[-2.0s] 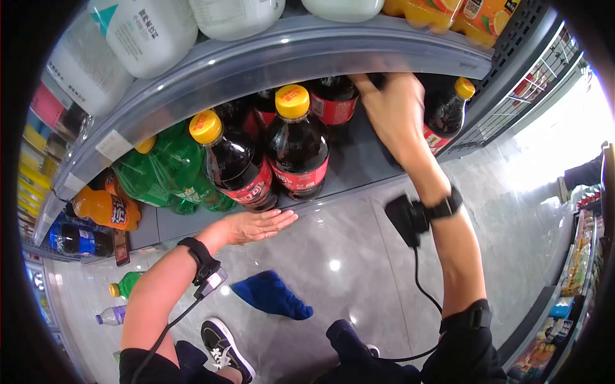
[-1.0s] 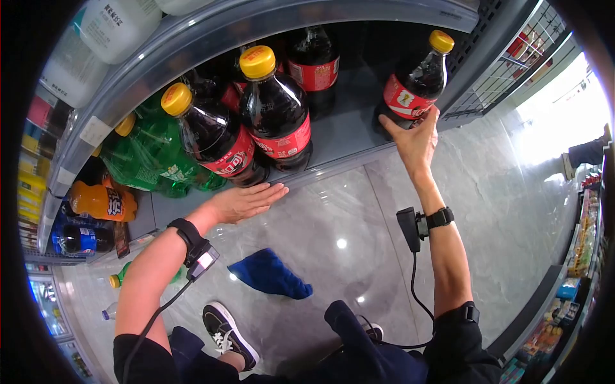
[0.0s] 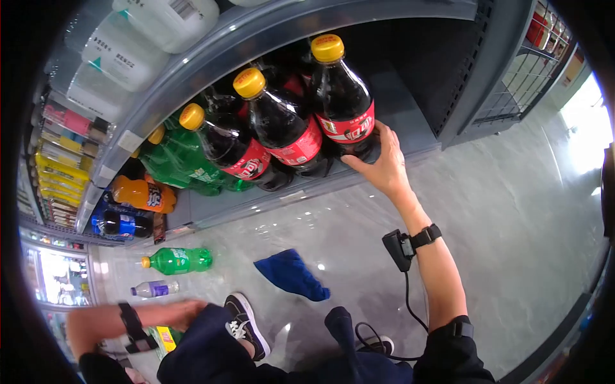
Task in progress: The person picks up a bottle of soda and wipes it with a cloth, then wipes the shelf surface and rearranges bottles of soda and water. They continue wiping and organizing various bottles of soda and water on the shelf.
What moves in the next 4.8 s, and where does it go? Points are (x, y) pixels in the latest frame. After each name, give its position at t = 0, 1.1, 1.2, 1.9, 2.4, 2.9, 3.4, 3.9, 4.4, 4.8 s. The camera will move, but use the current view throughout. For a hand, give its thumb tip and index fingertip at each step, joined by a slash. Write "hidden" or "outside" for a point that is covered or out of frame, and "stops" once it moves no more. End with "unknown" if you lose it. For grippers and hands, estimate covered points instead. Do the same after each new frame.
green soda bottle: (179, 260) (179, 260) (179, 260) (141, 265) (243, 289) (329, 270) (127, 232) (146, 193) (151, 188) (151, 188)
blue cloth: (292, 275) (292, 275) (292, 275) (292, 275) (292, 275) (292, 275) (292, 275) (285, 267) (310, 275) (313, 274)
left hand: (198, 327)/(215, 318) (210, 292)/(205, 282) (200, 288)/(189, 278) (157, 251)/(158, 251) (220, 300)/(207, 285) (304, 298)/(298, 279) (131, 210)/(126, 217) (137, 169)/(126, 155) (133, 253)/(128, 250) (139, 282)/(138, 288)
right hand: (347, 158)/(373, 121) (276, 89)/(281, 65) (268, 91)/(281, 66) (271, 121)/(258, 62) (258, 305)/(238, 251) (304, 293)/(310, 242) (328, 281)/(323, 270) (296, 294)/(275, 283) (316, 295)/(301, 283) (317, 294)/(305, 282)

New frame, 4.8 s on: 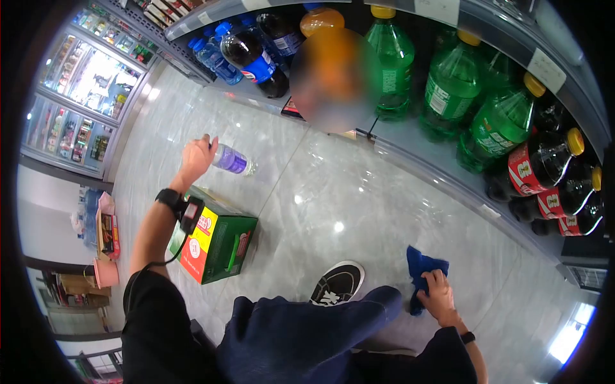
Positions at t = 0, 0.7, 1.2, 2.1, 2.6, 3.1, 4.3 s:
blue cloth: (425, 271) (492, 294) (458, 304) (486, 284) (521, 300) (569, 215) (567, 235)
water bottle with purple label: (229, 159) (469, 261) (497, 305) (488, 292) (482, 271) (471, 264) (471, 264)
left hand: (216, 139)/(207, 144) (479, 209)/(452, 213) (516, 292)/(510, 292) (501, 294)/(499, 292) (495, 279)/(500, 265) (456, 205)/(482, 214) (451, 211)/(475, 214)
right hand: (422, 293)/(423, 277) (484, 308)/(493, 272) (461, 293)/(460, 268) (454, 289)/(474, 273) (519, 298)/(525, 293) (557, 223)/(554, 210) (550, 242)/(561, 231)

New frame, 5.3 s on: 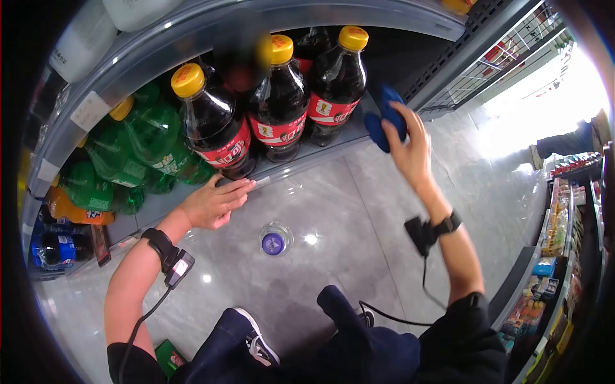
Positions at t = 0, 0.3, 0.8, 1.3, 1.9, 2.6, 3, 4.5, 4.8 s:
cola bottle with yellow cap: (336, 91) (336, 91) (336, 91) (336, 91) (336, 91) (336, 91) (336, 91) (354, 97) (335, 109)
blue cloth: (386, 120) (332, 147) (336, 157) (352, 178) stops
water bottle with purple label: (275, 240) (275, 240) (275, 240) (275, 240) (382, 166) (390, 91) (393, 91) (402, 76) (402, 76)
right hand: (386, 124)/(393, 108) (325, 160)/(337, 143) (344, 164)/(349, 152) (361, 172)/(367, 141) (353, 182)/(377, 144) (370, 107)/(394, 78) (360, 112)/(404, 94) (363, 73)/(386, 32) (347, 42)/(339, 30)

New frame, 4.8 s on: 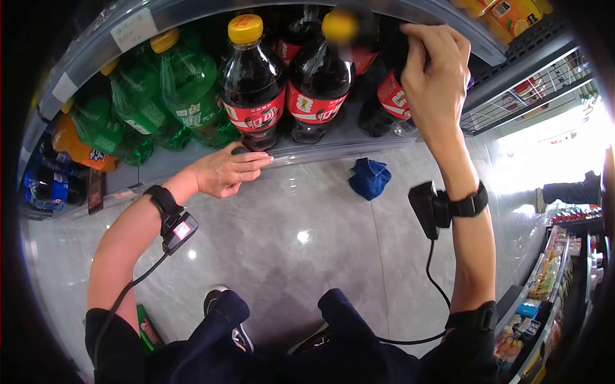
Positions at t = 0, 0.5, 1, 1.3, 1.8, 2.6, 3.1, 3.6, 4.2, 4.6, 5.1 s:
cola bottle with yellow cap: (390, 98) (390, 98) (390, 98) (390, 98) (415, 99) (330, 224) (318, 236) stops
cola bottle with yellow cap: (363, 56) (361, 52) (370, 82) stops
left hand: (235, 183)/(257, 175) (235, 183)/(258, 174) (235, 183)/(258, 174) (235, 184)/(258, 175) (239, 195)/(267, 181) (246, 179)/(271, 171) (250, 173)/(265, 164) (246, 177)/(266, 162) (244, 178)/(264, 167) stops
right hand: (415, 42)/(410, 29) (358, 8)/outside (381, 36)/(389, 35) (388, 71)/(413, 42) (424, 59)/(445, 55) (327, 236)/(342, 209) (414, 43)/(406, 36) (392, 17)/(391, 8) (421, 26)/(416, 16) (421, 32)/(419, 27) (411, 28)/(416, 19)

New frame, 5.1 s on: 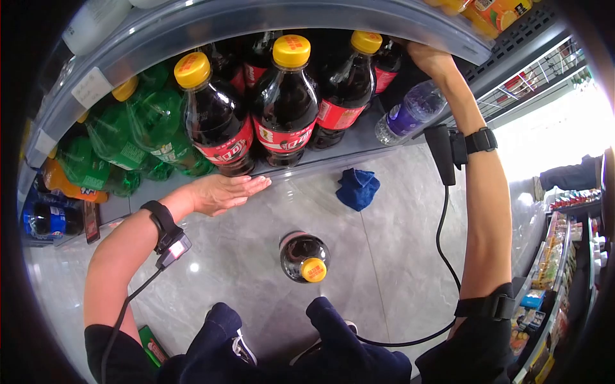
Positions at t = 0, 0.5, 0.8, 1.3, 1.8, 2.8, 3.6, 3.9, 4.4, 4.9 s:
cola bottle with yellow cap: (304, 256) (304, 256) (312, 248) (415, 136) (398, 103) (407, 102) stops
cola bottle with yellow cap: (343, 95) (343, 95) (343, 95) (343, 95) (343, 95) (343, 95) (342, 103) (341, 107) stops
left hand: (229, 204)/(244, 190) (227, 206)/(240, 195) (226, 208)/(247, 194) (227, 206)/(245, 191) (227, 204)/(243, 194) (226, 206)/(244, 195) (225, 206)/(242, 195) (229, 219)/(257, 205) (326, 77)/(299, 20) (316, 69)/(295, 38)
right hand: (386, 32)/(391, 21) (340, 198)/(346, 162) (317, 264)/(333, 246) (451, 103)/(465, 106) (413, 65)/(425, 65) (372, 73)/(377, 40) (353, 64)/(373, 41) (331, 67)/(371, 48) (334, 73)/(377, 52) (335, 74)/(373, 55)

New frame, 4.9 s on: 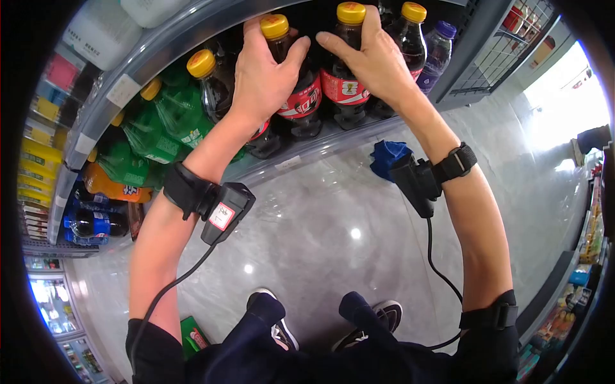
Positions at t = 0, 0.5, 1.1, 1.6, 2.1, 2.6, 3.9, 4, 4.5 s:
cola bottle with yellow cap: (294, 84) (301, 99) (314, 212) (302, 233) stops
cola bottle with yellow cap: (271, 50) (271, 50) (271, 50) (271, 50) (280, 55) (292, 51) (276, 47) (277, 49) (291, 44)
left hand: (303, 39)/(280, 20) (307, 64)/(290, 47) (322, 215)/(320, 190) (316, 234)/(321, 198) (294, 7)/(283, 16) (337, 9)/(333, 14) outside outside (294, 61)/(271, 49)
right hand: (321, 39)/(354, 18) (327, 43)/(361, 18) (329, 42)/(362, 18) (326, 43)/(360, 22) (337, 40)/(366, 23) (335, 41)/(360, 23) (335, 40)/(357, 22) (335, 40)/(359, 23) (328, 39)/(355, 16)

